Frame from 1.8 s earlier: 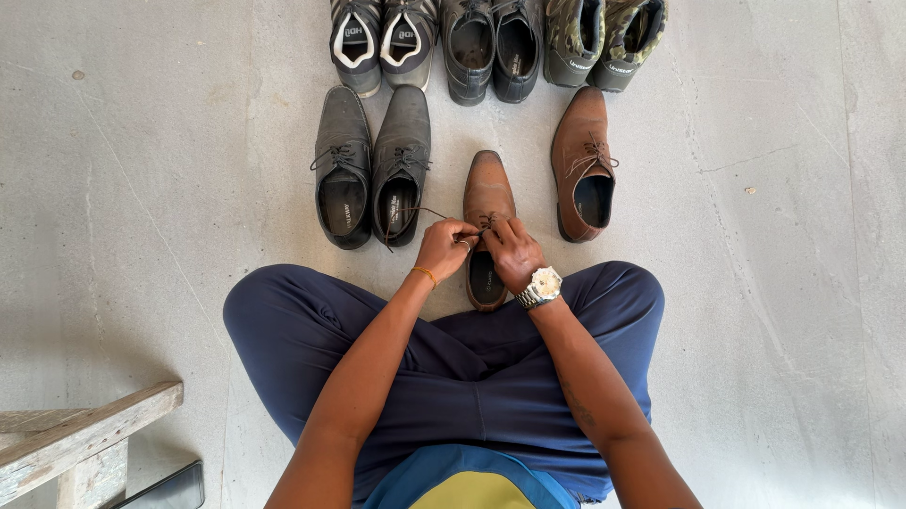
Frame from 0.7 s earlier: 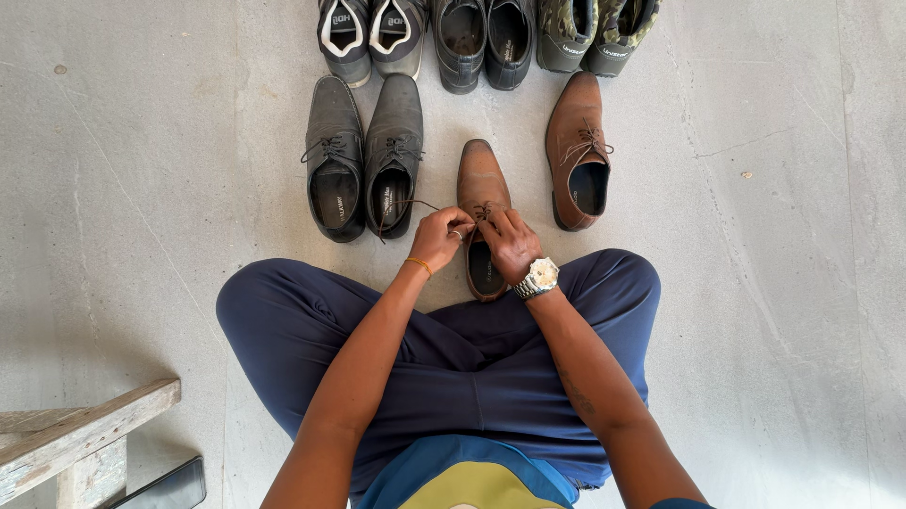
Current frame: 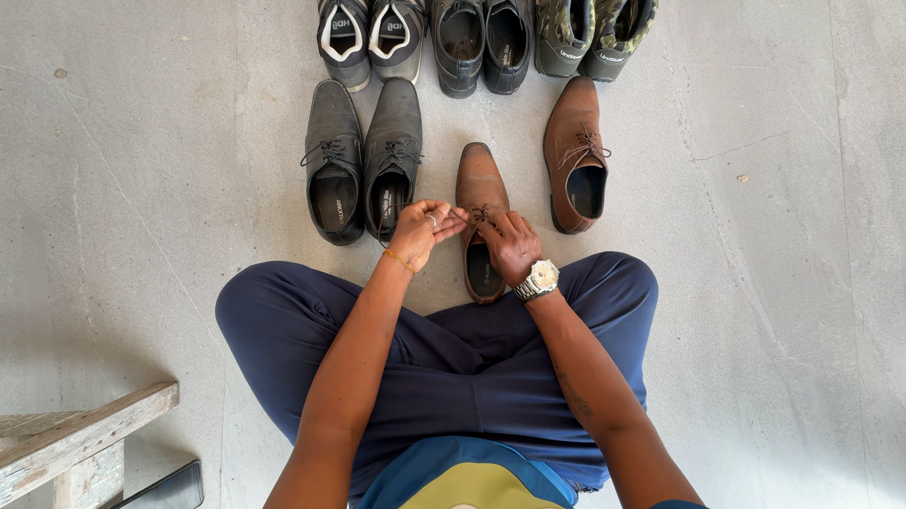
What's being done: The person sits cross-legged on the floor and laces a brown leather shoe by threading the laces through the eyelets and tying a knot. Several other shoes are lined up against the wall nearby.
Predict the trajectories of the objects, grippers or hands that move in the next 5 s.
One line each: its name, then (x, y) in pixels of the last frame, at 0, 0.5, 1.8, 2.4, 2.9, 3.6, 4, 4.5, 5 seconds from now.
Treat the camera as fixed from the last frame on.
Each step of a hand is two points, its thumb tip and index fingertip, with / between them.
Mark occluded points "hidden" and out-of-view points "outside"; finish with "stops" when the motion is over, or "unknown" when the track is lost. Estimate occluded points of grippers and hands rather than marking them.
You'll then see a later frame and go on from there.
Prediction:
brown leather shoe: (481, 219) (481, 219) (479, 219) (478, 220) (479, 220) (479, 219) (480, 222) (483, 234) (490, 242)
brown shoelace: (469, 218) (443, 218) (464, 219) (467, 223) (468, 224) (471, 222) (472, 222) (469, 229) (480, 228)
left hand: (445, 205)/(451, 208) (383, 175)/(385, 174) (454, 204)/(449, 214) (466, 231)/(467, 229) (467, 230)/(465, 230) (472, 228)/(472, 228) (473, 230)/(469, 233) (463, 241)/(460, 242) (476, 218)/(472, 223)
right hand: (487, 235)/(482, 225) (487, 236)/(481, 225) (482, 233)/(481, 224) (482, 238)/(497, 222) (487, 236)/(493, 222) (490, 233)/(493, 220) (489, 234)/(492, 223) (492, 241)/(501, 235) (497, 253)/(508, 246)

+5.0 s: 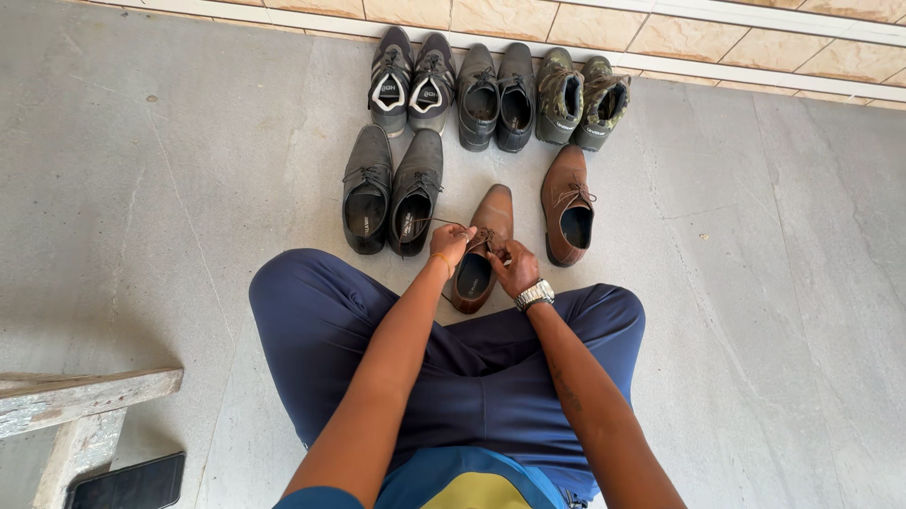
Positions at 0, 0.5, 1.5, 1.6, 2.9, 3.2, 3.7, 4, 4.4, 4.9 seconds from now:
left hand: (473, 230)/(469, 237) (449, 158)/(458, 152) (478, 236)/(481, 232) (479, 237)/(480, 235) (479, 242)/(478, 243) (479, 242)/(479, 243) (481, 240)/(479, 242) (476, 243)/(480, 237) (476, 244)/(480, 237) (478, 239)/(484, 231)
right hand: (489, 255)/(499, 251) (491, 252)/(497, 245) (492, 239)/(494, 235) stops

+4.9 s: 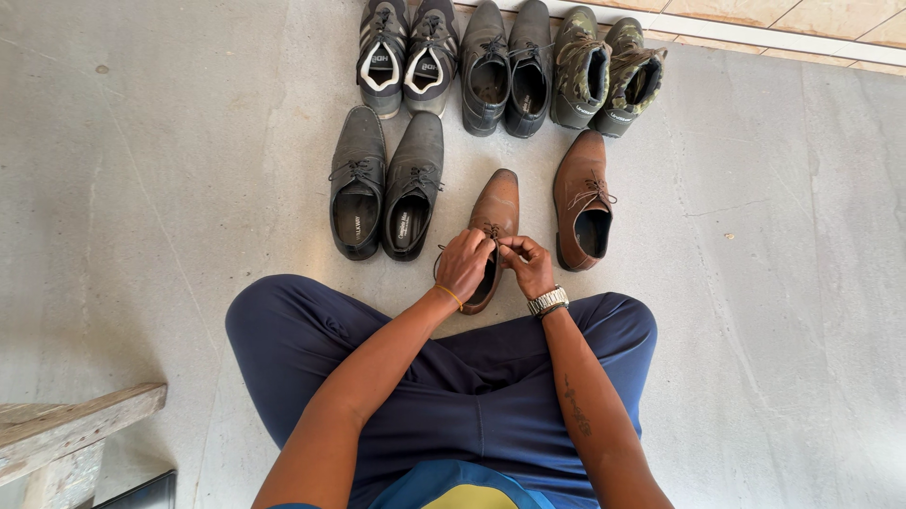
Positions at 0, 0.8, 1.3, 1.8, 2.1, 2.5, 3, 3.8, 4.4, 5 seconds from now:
right hand: (503, 247)/(501, 241) (496, 252)/(500, 238) (498, 253)/(502, 240) (495, 255)/(501, 240) (495, 255)/(501, 240) (496, 256)/(502, 240) (495, 256)/(500, 241) (498, 248)/(497, 244) (504, 239)/(502, 240) (551, 230)/(545, 234)

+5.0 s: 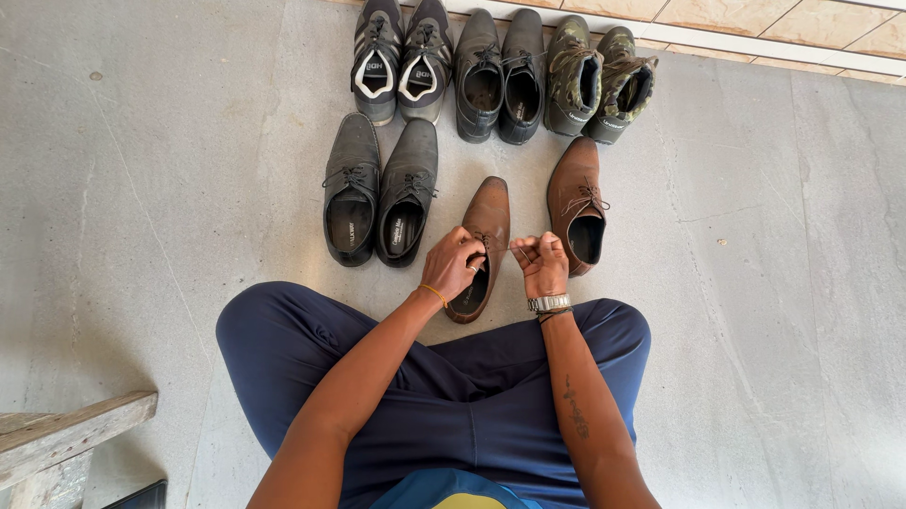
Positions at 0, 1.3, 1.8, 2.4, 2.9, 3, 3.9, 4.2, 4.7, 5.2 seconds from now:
left hand: (483, 260)/(479, 252) (466, 244)/(460, 248) (479, 245)/(472, 241) (460, 258)/(461, 256) (472, 253)/(477, 248) (474, 253)/(480, 248) (467, 254)/(479, 252) (465, 253)/(478, 252) (468, 259)/(479, 255) (477, 263)/(478, 257)
right hand: (547, 237)/(540, 241) (534, 236)/(524, 244) (523, 238)/(518, 246) (496, 268)/(499, 260) (500, 263)/(499, 254) (500, 262)/(499, 254) (497, 256)/(499, 253) (496, 257)/(496, 251) (497, 257)/(496, 249) (489, 264)/(495, 254)

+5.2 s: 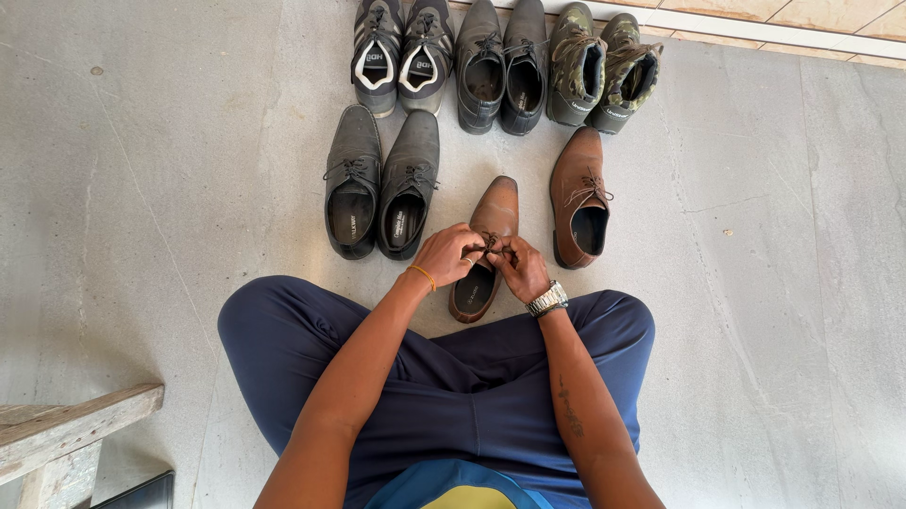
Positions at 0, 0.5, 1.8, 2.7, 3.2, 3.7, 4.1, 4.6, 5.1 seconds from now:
brown leather shoe: (487, 246) (485, 246) (485, 241) (489, 241) (487, 235) (490, 241) (493, 232) (513, 193) (494, 203)
brown shoelace: (487, 243) (486, 243) (487, 238) (490, 239) (487, 235) (488, 242) (492, 234) (511, 201) (494, 209)
left hand: (479, 256)/(479, 249) (478, 253)/(480, 242) (458, 255)/(467, 221) (463, 256)/(473, 219) (464, 250)/(478, 212) (465, 254)/(479, 218) (471, 260)/(469, 219) (491, 237)/(499, 239) (479, 214)/(488, 212)
right hand: (490, 257)/(497, 246) (489, 257)/(499, 242) (505, 258)/(506, 231) (503, 255)/(509, 236) (502, 253)/(505, 218) (502, 259)/(507, 223) (501, 254)/(508, 218) (543, 216)/(541, 221) (515, 221)/(519, 212)

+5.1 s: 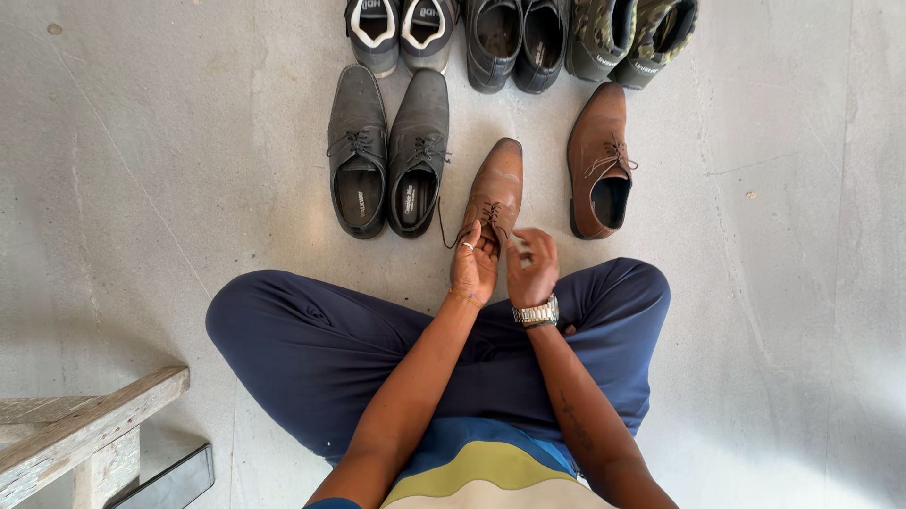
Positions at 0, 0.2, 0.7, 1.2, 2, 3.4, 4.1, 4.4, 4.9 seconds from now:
brown shoelace: (490, 219) (485, 218) (490, 231) (491, 233) (494, 231) (480, 245) (481, 247) (480, 251) (475, 244)
left hand: (474, 228)/(484, 220) (475, 230)/(478, 222) (471, 230)/(475, 232) (488, 246)/(486, 237) (487, 246)/(486, 234) (477, 257)/(483, 237) (479, 261)/(482, 246) (482, 262)/(478, 259) (474, 257)/(476, 236)
right hand: (511, 242)/(516, 231) (494, 240)/(495, 223) (498, 235)/(502, 230) (500, 239)/(503, 239) (510, 233)/(513, 228) (501, 239)/(504, 239) (497, 244)/(502, 243) stops

